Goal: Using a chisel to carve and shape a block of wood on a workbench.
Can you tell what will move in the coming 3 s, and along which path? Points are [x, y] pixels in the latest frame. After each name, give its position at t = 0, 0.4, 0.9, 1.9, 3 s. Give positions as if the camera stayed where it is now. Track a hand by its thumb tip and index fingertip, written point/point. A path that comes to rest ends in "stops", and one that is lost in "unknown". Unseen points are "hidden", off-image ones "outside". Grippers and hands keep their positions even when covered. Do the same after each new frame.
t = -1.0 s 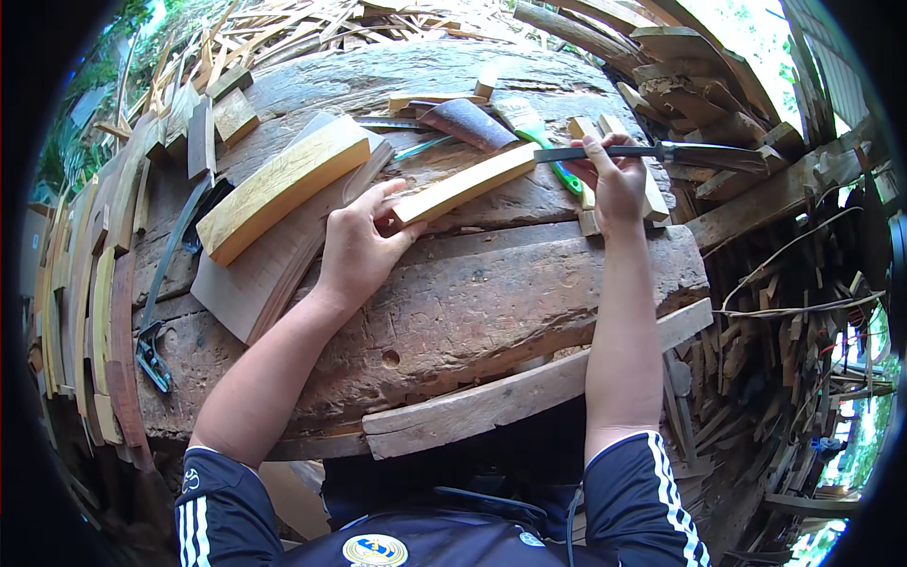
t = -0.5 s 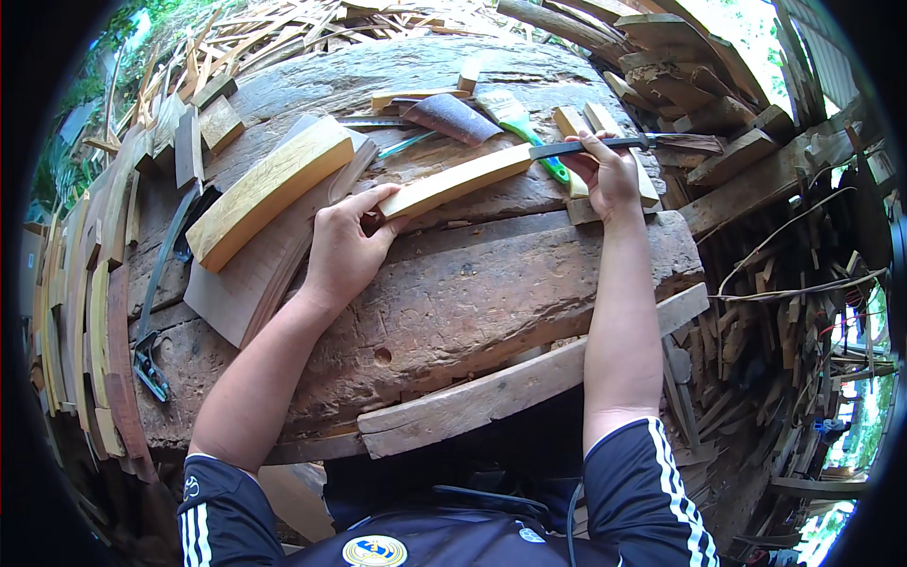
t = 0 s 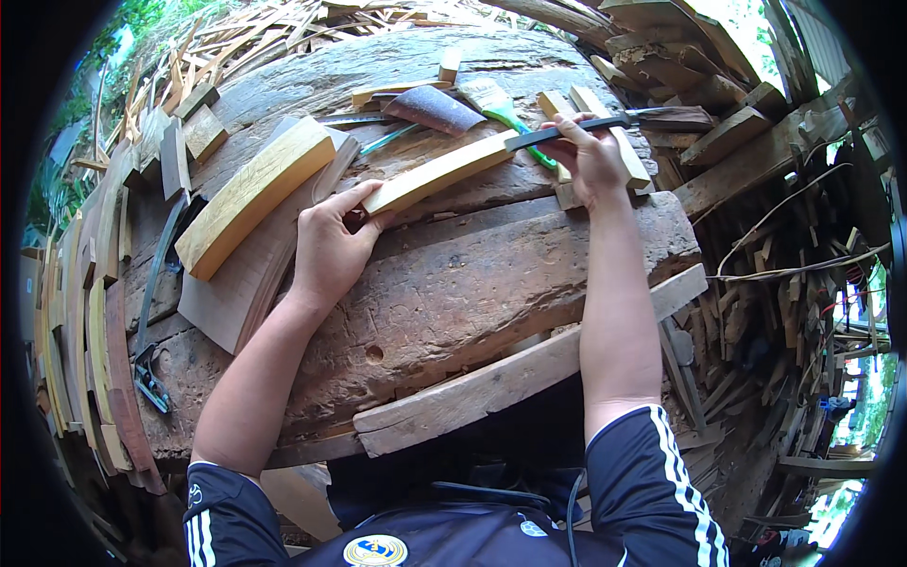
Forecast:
long chisel with dark wooden handle: [612, 122] [586, 116] [556, 113] [501, 116] [506, 124]
slim pale wood block: [441, 170] [437, 172] [431, 176] [419, 179] [419, 179]
right hand: [550, 117]/[562, 120] [522, 118]/[533, 122] [497, 120]/[511, 123] [445, 135]/[458, 137] [446, 137]/[460, 139]

